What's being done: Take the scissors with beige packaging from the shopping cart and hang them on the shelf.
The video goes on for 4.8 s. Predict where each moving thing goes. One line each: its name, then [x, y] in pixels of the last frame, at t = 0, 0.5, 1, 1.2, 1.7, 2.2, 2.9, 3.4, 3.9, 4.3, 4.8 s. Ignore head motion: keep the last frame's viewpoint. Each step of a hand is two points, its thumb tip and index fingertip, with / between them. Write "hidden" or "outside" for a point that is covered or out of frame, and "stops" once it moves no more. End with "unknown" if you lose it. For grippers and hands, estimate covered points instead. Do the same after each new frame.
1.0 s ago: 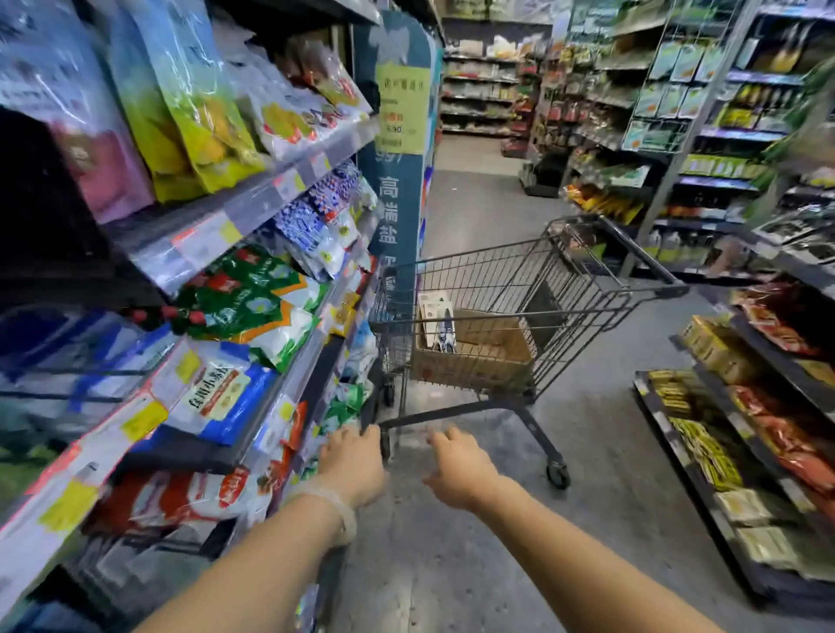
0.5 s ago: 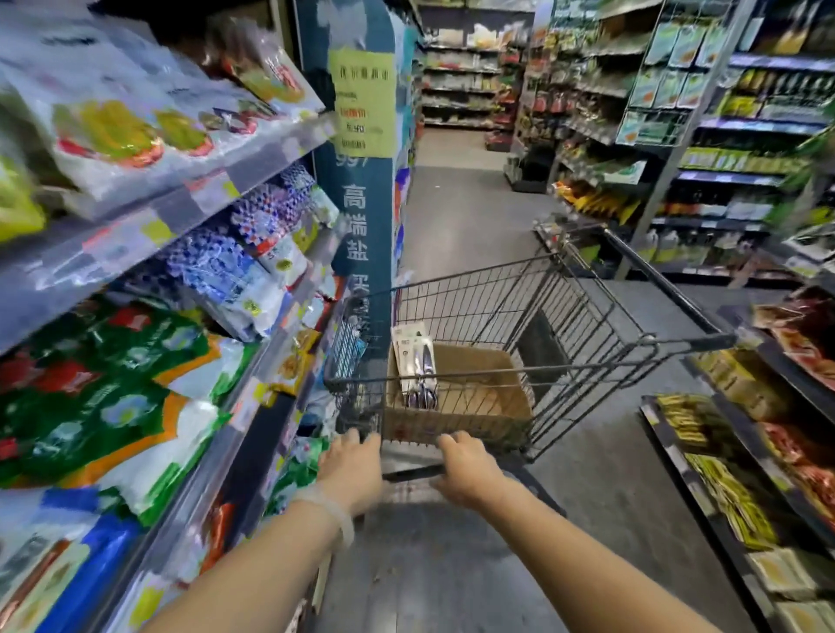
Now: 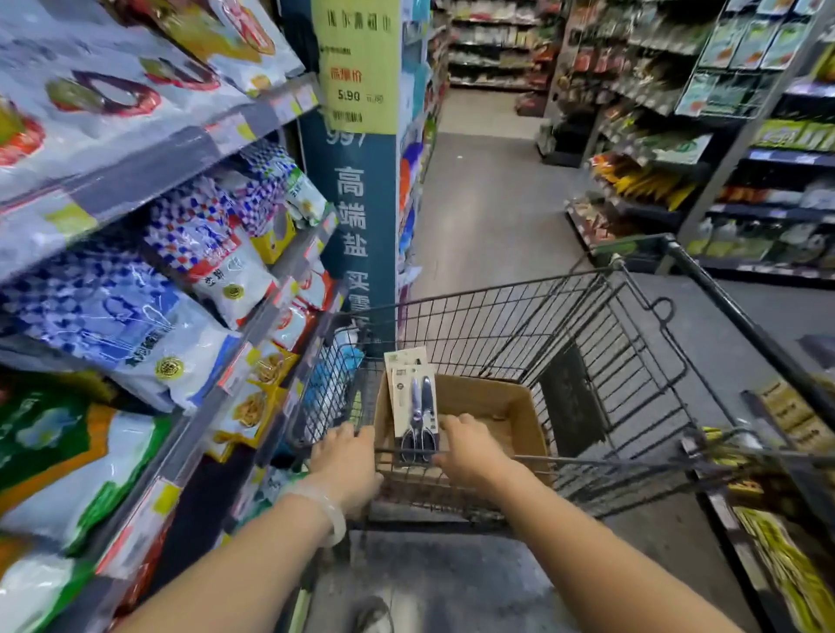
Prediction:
scissors in beige packaging: [415, 414] [415, 414] [415, 414] [414, 411] [399, 372] [370, 389] [332, 383] outside hidden hidden hidden
scissors in beige packaging: [406, 358] [406, 358] [406, 358] [406, 358] [406, 358] [413, 395] [382, 358] outside hidden hidden hidden
left hand: [384, 469]/[369, 427] [390, 400]/[379, 381] [393, 416]/[386, 401] [393, 415]/[384, 402] [405, 383]/[390, 385] [380, 399]/[368, 398] [352, 382]/[330, 401] outside unknown
right hand: [432, 454]/[440, 423] [431, 395]/[439, 387] [421, 410]/[436, 403] [425, 411]/[430, 411] [415, 365]/[415, 370] [418, 406]/[421, 403] [394, 360]/[387, 361] outside unknown

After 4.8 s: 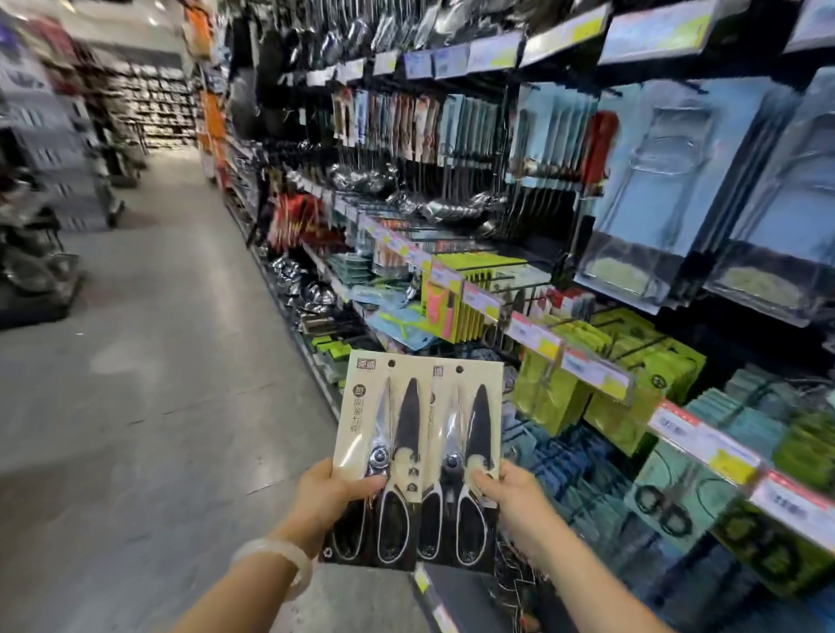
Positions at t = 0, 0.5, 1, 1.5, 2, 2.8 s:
scissors in beige packaging: [378, 459] [357, 356] [369, 344] [388, 330] [402, 338] [435, 324]
scissors in beige packaging: [461, 463] [411, 377] [423, 346] [449, 331] [463, 337] [478, 268]
left hand: [386, 486]/[369, 474] [352, 368]/[346, 362] [361, 352]/[359, 348] [383, 338]/[380, 336] [395, 343]/[391, 341] [427, 334]/[423, 325]
right hand: [471, 479]/[464, 474] [418, 384]/[421, 385] [431, 356]/[429, 356] [449, 338]/[448, 337] [465, 344]/[464, 352] [440, 325]/[442, 316]

